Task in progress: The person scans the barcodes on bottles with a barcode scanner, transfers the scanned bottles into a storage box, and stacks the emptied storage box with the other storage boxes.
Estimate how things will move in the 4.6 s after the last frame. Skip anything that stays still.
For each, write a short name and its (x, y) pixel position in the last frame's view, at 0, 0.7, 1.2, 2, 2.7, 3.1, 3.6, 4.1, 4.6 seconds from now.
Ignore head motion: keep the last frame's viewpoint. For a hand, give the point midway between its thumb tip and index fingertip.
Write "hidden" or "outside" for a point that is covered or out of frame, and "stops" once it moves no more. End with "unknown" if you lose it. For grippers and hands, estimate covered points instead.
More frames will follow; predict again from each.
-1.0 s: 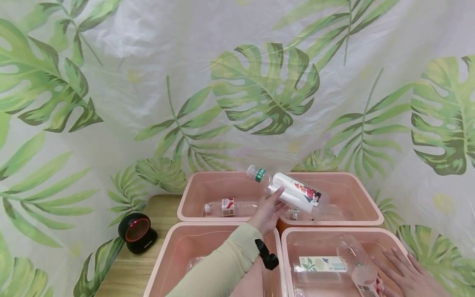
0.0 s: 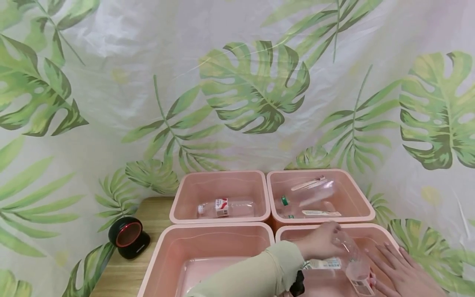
clear water bottle with white cap and red-white label: (355, 264) (350, 285) (326, 221) (258, 173) (212, 176) (186, 181) (159, 184) (143, 197) (131, 224)
left hand: (339, 246) (323, 270) (294, 222) (249, 184) (223, 181) (198, 187) (152, 184) (134, 194) (121, 222)

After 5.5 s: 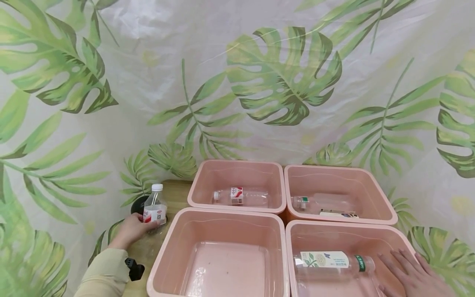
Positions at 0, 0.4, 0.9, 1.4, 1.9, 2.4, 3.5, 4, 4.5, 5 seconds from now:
clear water bottle with white cap and red-white label: (154, 217) (155, 217) (154, 213) (153, 174) (202, 182) (236, 192) (241, 198) stops
left hand: (146, 222) (146, 216) (144, 211) (145, 176) (190, 182) (214, 187) unknown

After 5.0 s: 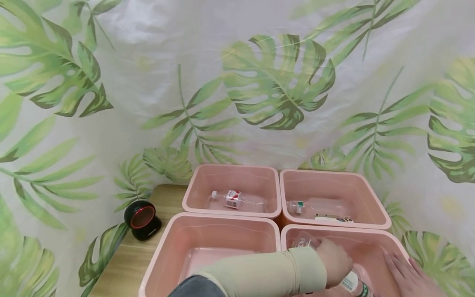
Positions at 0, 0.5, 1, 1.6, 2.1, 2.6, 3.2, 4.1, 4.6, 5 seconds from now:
clear tea bottle with green neck band and white floral label: (335, 269) (332, 220) (299, 179) (204, 166) (196, 172) (173, 180) (142, 190) (142, 211) (135, 186) (181, 176)
left hand: (324, 270) (306, 217) (270, 187) (184, 151) (173, 164) (151, 174) (123, 186) (123, 205) (119, 188) (164, 180)

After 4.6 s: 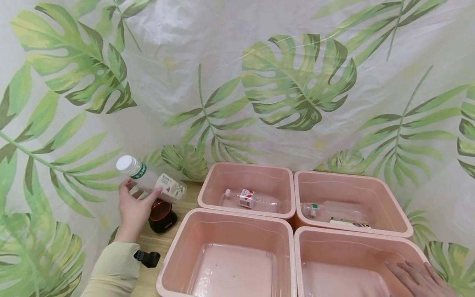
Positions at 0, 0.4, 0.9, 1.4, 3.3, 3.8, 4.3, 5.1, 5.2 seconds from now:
clear tea bottle with green neck band and white floral label: (154, 181) (197, 173) (254, 184) (297, 191) (332, 196) stops
left hand: (140, 181) (181, 176) (232, 182) (269, 188) unknown
right hand: (373, 280) (373, 279) (373, 278) (372, 277) (375, 274) (376, 275) (374, 274) (348, 224) (341, 221)

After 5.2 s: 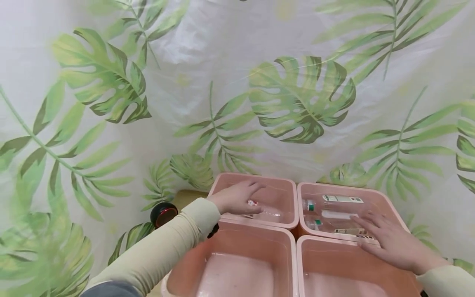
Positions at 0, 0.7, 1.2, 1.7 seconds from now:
left hand: (256, 196) (196, 222) (170, 258) unknown
right hand: (343, 230) (272, 229) (273, 232) unknown

